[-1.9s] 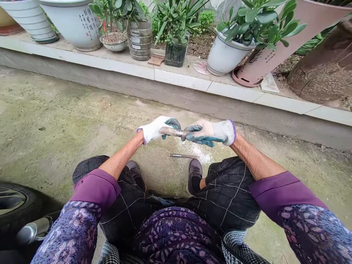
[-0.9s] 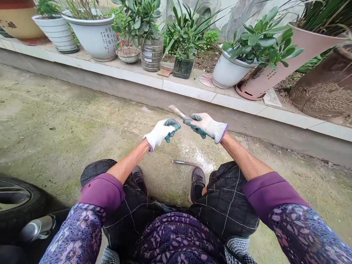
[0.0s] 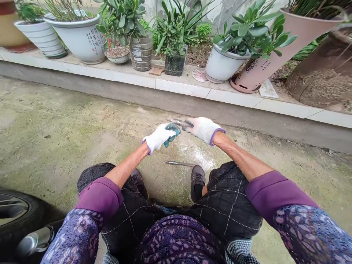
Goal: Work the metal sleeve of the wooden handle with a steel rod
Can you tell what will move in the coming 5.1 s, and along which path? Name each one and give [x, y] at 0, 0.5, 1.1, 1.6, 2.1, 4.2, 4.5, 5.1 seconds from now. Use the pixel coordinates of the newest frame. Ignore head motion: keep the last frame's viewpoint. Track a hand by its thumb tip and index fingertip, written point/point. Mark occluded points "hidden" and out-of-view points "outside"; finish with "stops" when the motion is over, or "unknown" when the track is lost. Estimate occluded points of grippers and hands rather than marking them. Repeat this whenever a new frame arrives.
wooden handle with metal sleeve: [188, 125] [187, 120] [185, 145] [182, 125] [185, 132] [184, 126] [184, 123] [190, 129]
slim wooden handle with shiny metal end: [180, 164] [178, 164] [178, 162] [176, 165] [179, 162] [166, 170] [166, 170] [172, 171]
left hand: [178, 134]/[179, 134] [174, 133]/[176, 132] [172, 140]/[173, 140] [173, 130]/[173, 130] [173, 130]/[173, 130] [174, 132]/[175, 132] [175, 131]/[175, 130] [177, 131]/[180, 131]
right hand: [186, 128]/[188, 128] [182, 124]/[187, 125] [184, 149]/[189, 149] [178, 127]/[181, 126] [181, 134]/[180, 139] [179, 130]/[183, 130] [180, 127]/[182, 128] [186, 132]/[185, 135]

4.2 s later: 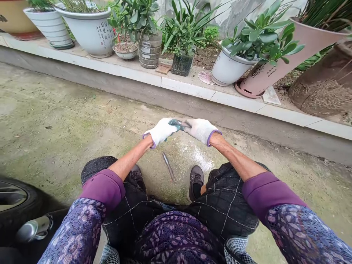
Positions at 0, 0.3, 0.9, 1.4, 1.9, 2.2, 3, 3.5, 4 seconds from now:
wooden handle with metal sleeve: [188, 125] [188, 122] [196, 128] [188, 137] [193, 121] [196, 135] [190, 124] [202, 135] [190, 137]
slim wooden handle with shiny metal end: [169, 167] [169, 167] [174, 168] [168, 166] [173, 167] [177, 167] [169, 168] [183, 167] [167, 168]
left hand: [179, 131]/[179, 130] [180, 129]/[179, 128] [182, 129]/[184, 130] [179, 139]/[178, 140] [181, 128]/[183, 126] [183, 134]/[184, 135] [180, 131]/[180, 131] [191, 135]/[191, 134] [184, 132]/[182, 131]
right hand: [183, 129]/[187, 129] [185, 126]/[186, 127] [192, 130]/[190, 134] [185, 138]/[189, 141] [188, 119]/[188, 124] [193, 138]/[191, 142] [185, 126]/[188, 128] [198, 135]/[197, 139] [185, 142]/[190, 142]

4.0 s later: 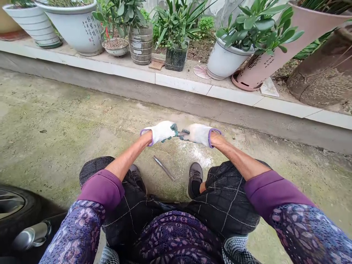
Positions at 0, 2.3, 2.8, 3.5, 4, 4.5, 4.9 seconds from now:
wooden handle with metal sleeve: [186, 135] [193, 121] [189, 138] [193, 121] [188, 115] [164, 119] [151, 116]
slim wooden handle with shiny metal end: [164, 168] [168, 167] [170, 165] [169, 165] [177, 158] [161, 164] [162, 166]
left hand: [179, 129]/[178, 129] [183, 127]/[182, 128] [175, 137]/[178, 136] [182, 127]/[181, 127] [171, 118]/[171, 116] [177, 120]/[173, 120] [166, 121]/[164, 117]
right hand: [181, 140]/[186, 139] [185, 123]/[191, 126] [185, 144]/[185, 146] [186, 124]/[190, 125] [180, 113]/[181, 116] [179, 116]/[176, 112] [169, 128]/[163, 124]

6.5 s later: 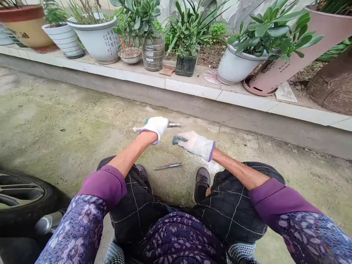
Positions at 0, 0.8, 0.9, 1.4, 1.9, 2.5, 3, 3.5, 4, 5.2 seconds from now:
wooden handle with metal sleeve: [157, 127] [166, 125] [166, 124] [171, 134] [158, 129] [164, 127] [171, 125] [171, 133] [177, 127] [163, 119]
slim wooden handle with shiny metal end: [168, 166] [169, 156] [169, 155] [169, 153] [168, 154] [169, 156] [171, 151] [171, 153] [175, 154] hidden
left hand: [164, 128]/[165, 128] [173, 128]/[172, 115] [174, 126]/[171, 111] [174, 135]/[173, 135] [164, 129]/[164, 130] [170, 127]/[170, 128] [177, 126]/[176, 127] [176, 133]/[176, 134] [179, 131]/[181, 121] [171, 123]/[170, 124]
right hand: [177, 141]/[174, 145] [182, 138]/[177, 140] [183, 136]/[179, 139] [190, 125]/[186, 127] [180, 140]/[176, 142] [180, 138]/[177, 141] [185, 127]/[182, 129] [193, 125]/[189, 128] [190, 123]/[194, 129] [185, 138]/[179, 140]

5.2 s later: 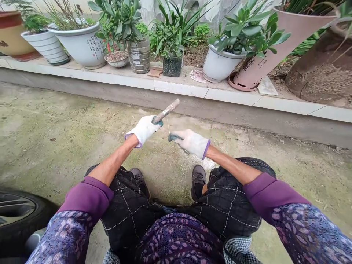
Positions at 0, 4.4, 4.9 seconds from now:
wooden handle with metal sleeve: [153, 121] [159, 131] [165, 137]
left hand: [162, 124]/[161, 125] [167, 138]/[165, 139] [167, 141]/[168, 142]
right hand: [176, 138]/[171, 140] [177, 137]/[172, 141] [179, 128]/[176, 131]

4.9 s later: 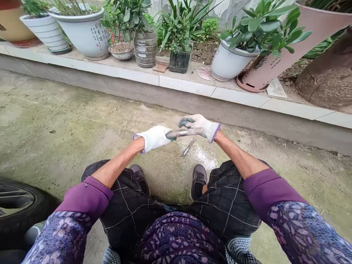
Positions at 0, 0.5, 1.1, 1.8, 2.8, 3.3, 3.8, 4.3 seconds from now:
wooden handle with metal sleeve: [169, 135] [161, 134] [158, 128] [164, 122] [162, 134] [160, 131] [163, 127] [169, 137]
slim wooden handle with shiny metal end: [189, 147] [192, 152] [190, 152] [193, 155] [196, 161] [200, 162] [196, 162] [201, 165]
left hand: [171, 139]/[171, 140] [159, 135]/[161, 136] [158, 129]/[159, 129] [167, 130]/[167, 130] [160, 135]/[162, 135] [161, 134]/[161, 135] [168, 134]/[168, 133] [165, 137]/[170, 136]
right hand: [183, 126]/[180, 129] [186, 128]/[180, 130] [178, 136]/[173, 138] [180, 131]/[176, 135] [187, 126]/[183, 129] [185, 132]/[183, 136] [179, 130]/[175, 134] [189, 126]/[185, 129]

